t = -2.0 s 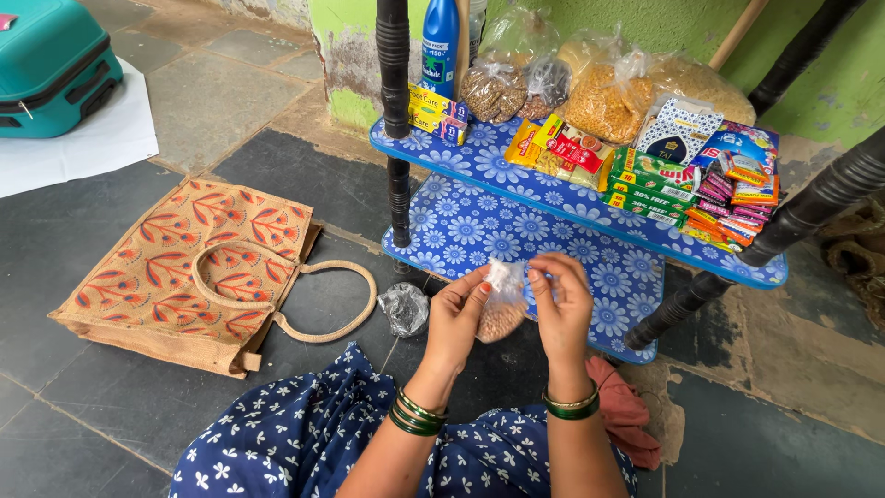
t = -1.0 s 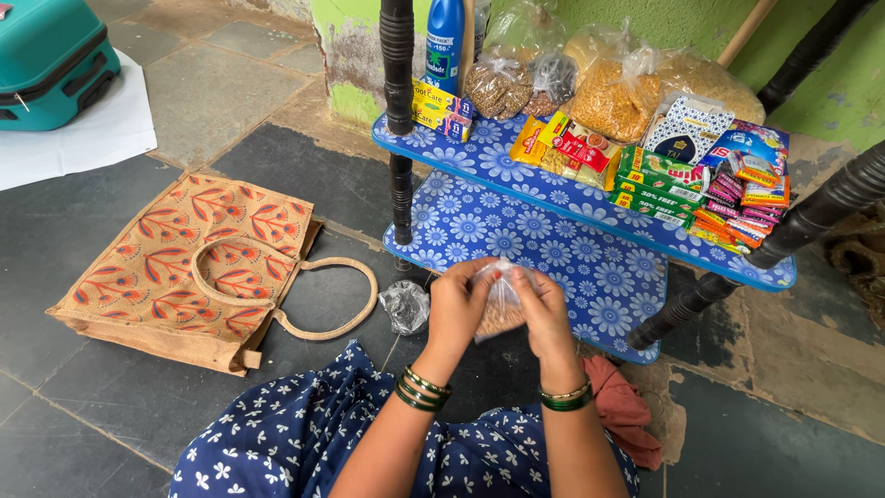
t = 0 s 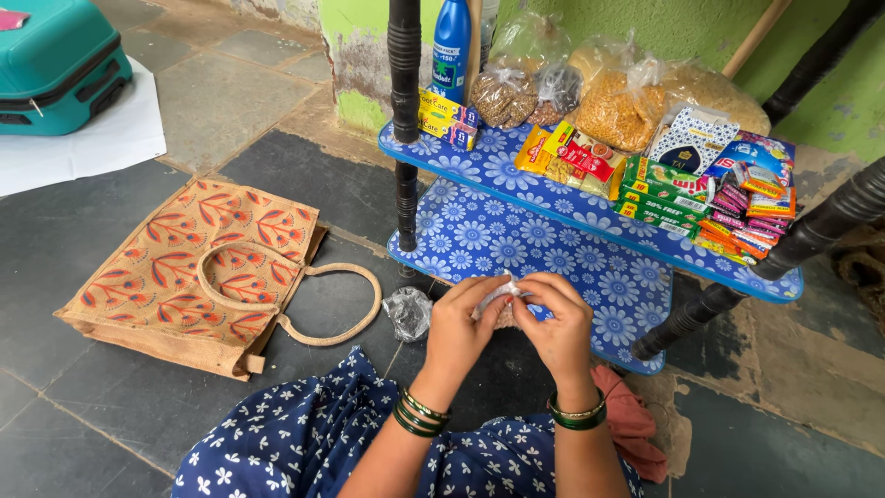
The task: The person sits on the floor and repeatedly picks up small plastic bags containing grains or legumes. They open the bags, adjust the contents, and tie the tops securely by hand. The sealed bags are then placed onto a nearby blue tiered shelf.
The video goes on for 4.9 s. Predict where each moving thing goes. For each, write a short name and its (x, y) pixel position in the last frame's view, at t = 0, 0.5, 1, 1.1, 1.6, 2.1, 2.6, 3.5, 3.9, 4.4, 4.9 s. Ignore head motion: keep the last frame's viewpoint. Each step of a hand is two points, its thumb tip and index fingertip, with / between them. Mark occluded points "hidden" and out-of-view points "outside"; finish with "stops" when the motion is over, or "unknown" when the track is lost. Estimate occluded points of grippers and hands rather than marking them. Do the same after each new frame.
small clear bag of pinkish-brown legumes: (503, 304) (498, 308) (506, 319) (516, 319) (492, 314) (493, 310) (476, 308) (485, 313) (510, 307) (511, 294) (509, 292)
left hand: (506, 299)/(505, 279) (498, 295)/(497, 284) (453, 263)/(459, 255) (488, 288)/(489, 269) (484, 293)/(481, 284) (465, 289)/(462, 292) (471, 298)/(475, 270) (427, 276)/(434, 279) (475, 299)/(473, 280) (469, 305)/(464, 296) (466, 305)/(460, 291)
right hand: (517, 300)/(519, 283) (505, 298)/(507, 287) (545, 280)/(541, 272) (534, 284)/(528, 278) (502, 300)/(502, 281) (522, 284)/(528, 280) (489, 303)/(492, 292) (539, 270)/(531, 270) (553, 267)/(542, 267) (577, 263)/(572, 258) (570, 255)/(566, 250)

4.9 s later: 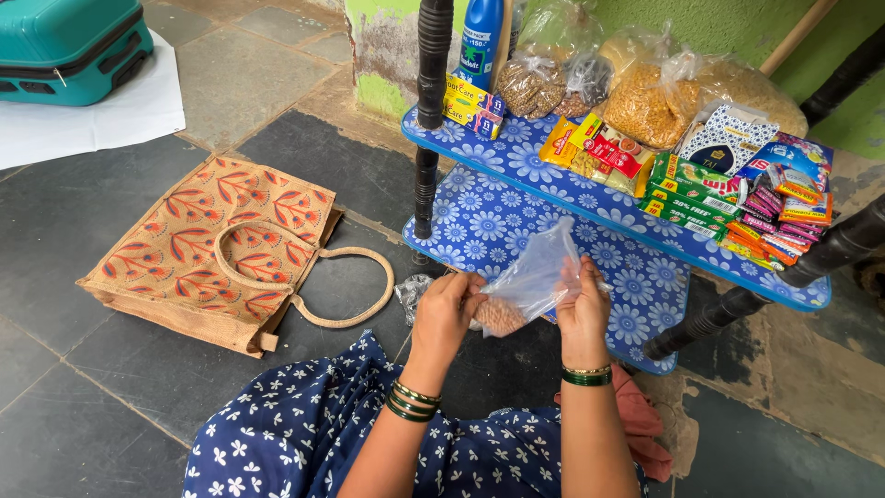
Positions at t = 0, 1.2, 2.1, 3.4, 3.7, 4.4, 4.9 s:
small clear bag of pinkish-brown legumes: (527, 285) (516, 294) (483, 287) (486, 253) (509, 263) (526, 250) (496, 257)
left hand: (484, 296)/(478, 282) (500, 319)/(467, 263) (454, 278)/(459, 269) (484, 254)/(475, 238) (517, 256)/(511, 236) (500, 303)/(501, 271) (455, 264)/(486, 274)
right hand: (590, 251)/(585, 246) (538, 261)/(530, 257) (515, 293)/(511, 287) (528, 283)/(521, 278) (522, 311)/(525, 268) (551, 270)/(526, 269) (559, 267)/(530, 265)

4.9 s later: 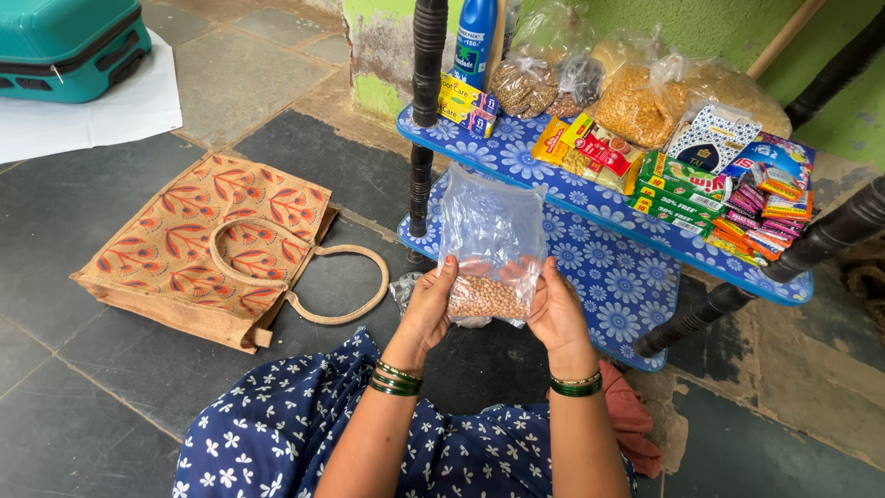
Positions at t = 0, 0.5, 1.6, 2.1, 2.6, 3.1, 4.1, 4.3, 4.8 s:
small clear bag of pinkish-brown legumes: (491, 252) (482, 261) (483, 279) (488, 278) (484, 285) (501, 294) (486, 281) (502, 281) (491, 271)
left hand: (450, 259)/(480, 269) (443, 262)/(469, 271) (429, 265)/(423, 290) (425, 280)/(441, 251) (427, 265)/(410, 251) (471, 314)/(452, 274) (466, 270)/(475, 255) (463, 276)/(467, 274) (451, 258)/(464, 265)
right hand: (552, 262)/(524, 261) (546, 258)/(525, 262) (551, 273)/(545, 284) (540, 278)/(535, 248) (525, 266)/(543, 248) (537, 276)/(529, 261) (508, 283)/(500, 272) (524, 262)/(519, 258) (505, 280)/(500, 248)

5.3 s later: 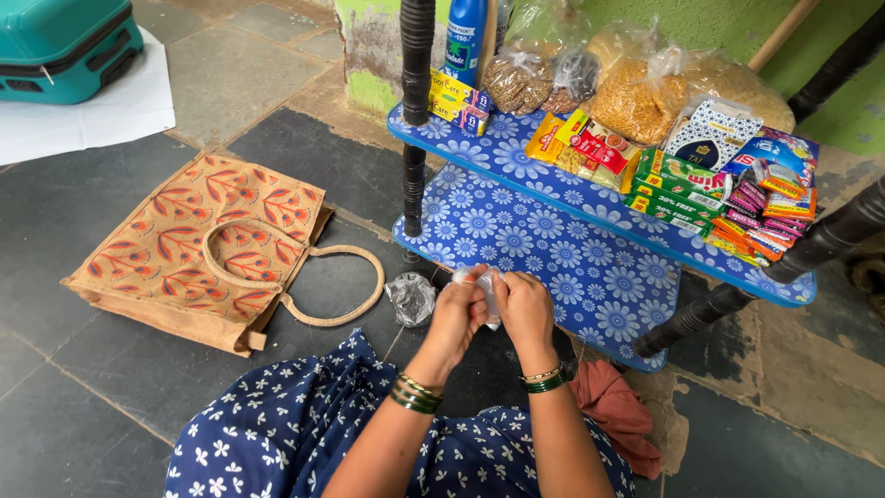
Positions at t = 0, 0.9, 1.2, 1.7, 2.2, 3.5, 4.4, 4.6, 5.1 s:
small clear bag of pinkish-brown legumes: (484, 295) (478, 329) (473, 325) (495, 304) (501, 299) (483, 284) (480, 269) (492, 282) (502, 281)
left hand: (471, 277)/(487, 271) (481, 304)/(487, 317) (484, 306)/(486, 309) (485, 289)/(486, 265) (493, 281)/(495, 257) (480, 270)/(478, 279) (482, 275)/(482, 258) (490, 273)/(487, 266) (491, 294)/(486, 293)
right hand: (494, 274)/(506, 289) (486, 291)/(480, 287) (480, 289)/(478, 283) (498, 277)/(495, 270) (499, 265)/(493, 263) (479, 276)/(495, 239) (496, 261)/(490, 247) (505, 258)/(497, 247) (521, 247)/(512, 242)

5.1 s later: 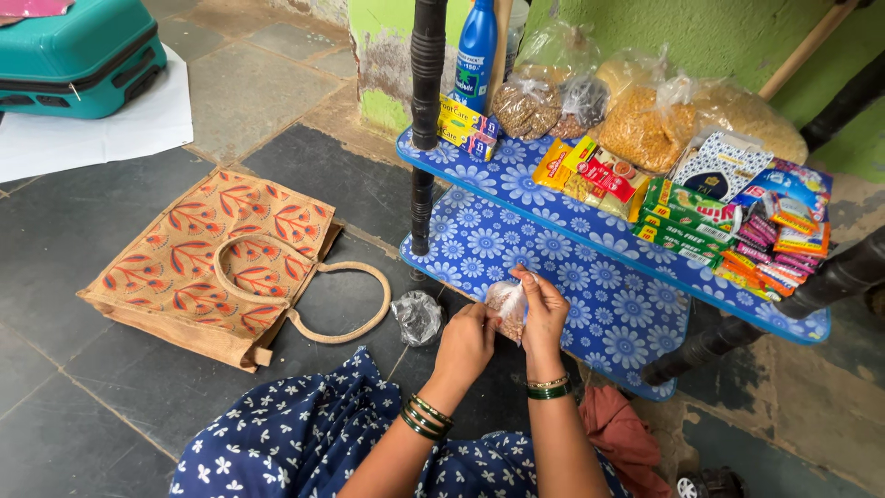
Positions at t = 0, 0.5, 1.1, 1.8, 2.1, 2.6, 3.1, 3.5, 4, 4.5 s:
small clear bag of pinkish-brown legumes: (507, 307) (488, 282) (494, 287) (487, 290) (505, 283) (506, 268) (515, 249) (518, 218) (528, 174) (564, 127)
left hand: (496, 320)/(491, 319) (479, 290)/(479, 281) (469, 283)/(460, 263) (466, 289)/(458, 269) (466, 289)/(458, 267) (487, 283)/(477, 261) (489, 259)/(485, 238) (491, 228)/(490, 209) (504, 187)/(502, 169) (542, 133)/(539, 124)
right hand: (527, 273)/(519, 267) (483, 302)/(505, 257) (512, 281)/(500, 264) (479, 319)/(501, 266) (516, 292)/(513, 282) (536, 290)/(521, 275) (537, 273)/(535, 263) (541, 242)/(545, 231) (557, 195)/(561, 185) (585, 141)/(585, 138)

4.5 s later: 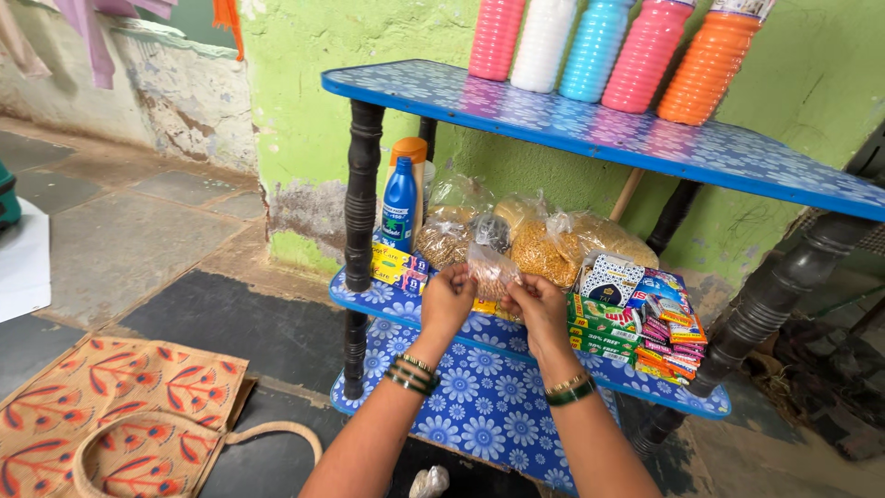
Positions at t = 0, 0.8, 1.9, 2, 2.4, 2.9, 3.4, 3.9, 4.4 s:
small clear bag of pinkish-brown legumes: (492, 274) (497, 239) stops
tiny plastic bag with white contents: (429, 483) (429, 483) (429, 483) (429, 483) (429, 483) (432, 494) (421, 474) (430, 428) (433, 452)
left hand: (473, 280)/(468, 270) (491, 271)/(475, 233) (370, 416)/(352, 380) (365, 429)/(346, 395) (399, 467)/(383, 438) (422, 481)/(405, 453) (424, 491)/(412, 460) (426, 455)/(433, 445) outside/(429, 484)
right hand: (512, 284)/(511, 280) (505, 253)/(520, 236) (392, 393)/(404, 361) (390, 409)/(401, 377) (422, 463)/(428, 438) (429, 489)/(427, 473) (422, 471)/(421, 464) (463, 456)/(460, 445) outside/(450, 482)

